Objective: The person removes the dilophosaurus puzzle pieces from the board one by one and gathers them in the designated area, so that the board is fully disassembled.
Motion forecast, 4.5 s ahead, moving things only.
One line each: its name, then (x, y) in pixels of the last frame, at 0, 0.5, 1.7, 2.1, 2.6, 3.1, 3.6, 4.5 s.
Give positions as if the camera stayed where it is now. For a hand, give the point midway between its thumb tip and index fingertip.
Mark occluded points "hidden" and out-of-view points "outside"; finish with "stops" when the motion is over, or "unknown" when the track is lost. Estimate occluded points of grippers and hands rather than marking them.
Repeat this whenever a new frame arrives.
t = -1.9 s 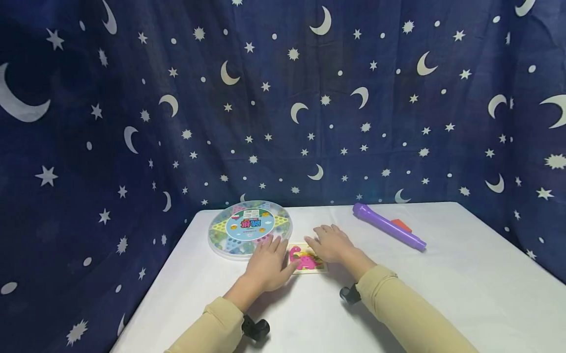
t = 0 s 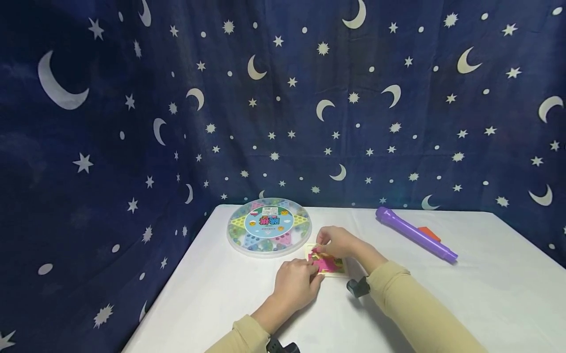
pink dinosaur head puzzle piece: (316, 250) (351, 245) hidden hidden hidden hidden hidden (353, 245)
pale cream puzzle piece: hidden (326, 250) (325, 250) (324, 250) (323, 251) (324, 250) (323, 248) (362, 242)
right hand: (321, 249) (351, 240) (328, 246) (324, 252) (323, 253) (324, 253) (325, 251) (362, 241)

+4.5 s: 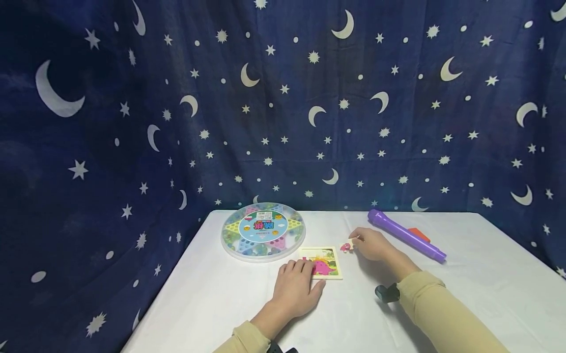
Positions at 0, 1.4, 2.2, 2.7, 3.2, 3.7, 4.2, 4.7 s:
cream and green puzzle piece: (330, 252) (330, 252) (329, 252) (330, 252) (329, 251) (332, 249) (349, 251) (368, 250)
right hand: (355, 242) (343, 247) (329, 254) (330, 252) (328, 250) (332, 249) (353, 247) (373, 246)

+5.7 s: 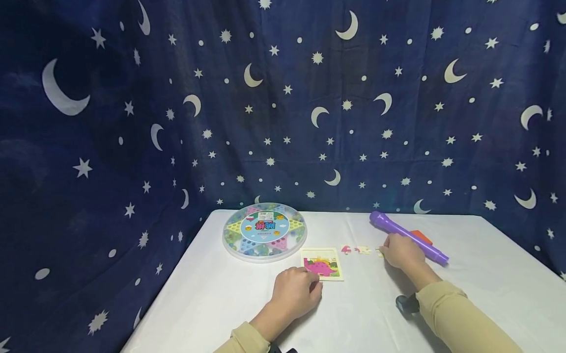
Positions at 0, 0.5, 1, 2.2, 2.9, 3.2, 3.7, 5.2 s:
pink and dark green puzzle piece: (310, 263) (310, 263) (310, 263) (309, 262) (309, 262) (309, 261) (311, 259) (348, 262)
right hand: (387, 254) (358, 251) (330, 257) (312, 261) (316, 263) (316, 261) (312, 263) (352, 260)

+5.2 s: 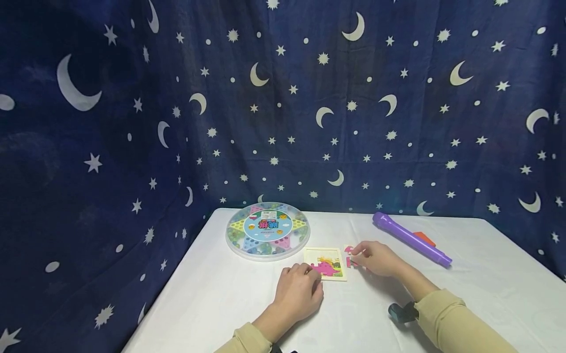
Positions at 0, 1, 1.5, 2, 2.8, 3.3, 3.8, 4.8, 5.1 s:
pink and yellow puzzle piece: (325, 264) (325, 264) (325, 263) (323, 262) (323, 260) (329, 260) (351, 257) (370, 261) (372, 264)
right hand: (356, 260) (337, 259) (331, 261) (329, 262) (325, 260) (329, 254) (353, 252) (374, 260) (376, 263)

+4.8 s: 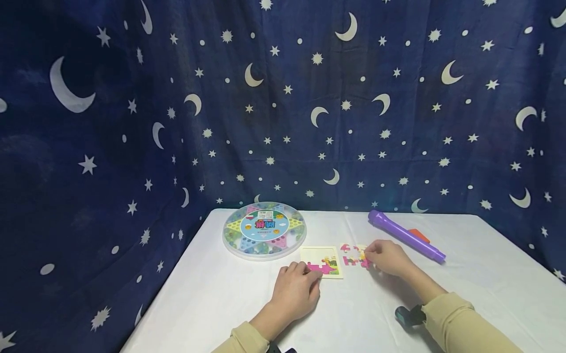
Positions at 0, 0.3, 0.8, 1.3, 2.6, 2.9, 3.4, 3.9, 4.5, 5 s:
yellow and green puzzle piece: (331, 262) (331, 262) (331, 262) (331, 262) (330, 259) (330, 258) (334, 258) (349, 257) (368, 258) (381, 261)
left hand: (322, 281) (321, 281) (320, 281) (320, 281) (321, 282) (320, 281) (321, 281) (318, 282) (314, 278) (308, 278)
right hand: (370, 257) (372, 261) (359, 259) (341, 259) (334, 260) (335, 260) (339, 258) (355, 258) (375, 259) (390, 260)

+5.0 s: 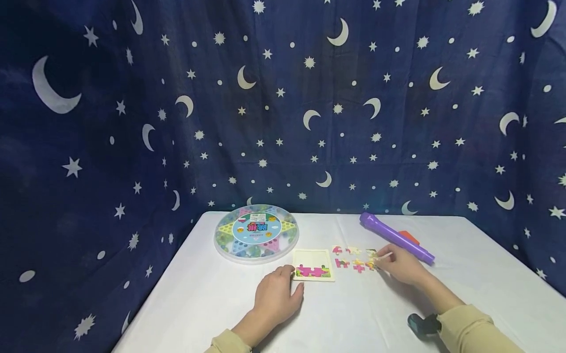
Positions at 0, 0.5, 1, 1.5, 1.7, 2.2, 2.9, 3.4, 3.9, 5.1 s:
left hand: (300, 280) (307, 293) stops
right hand: (381, 262) (381, 263) (362, 256) (329, 256) (320, 262) (308, 271) stops

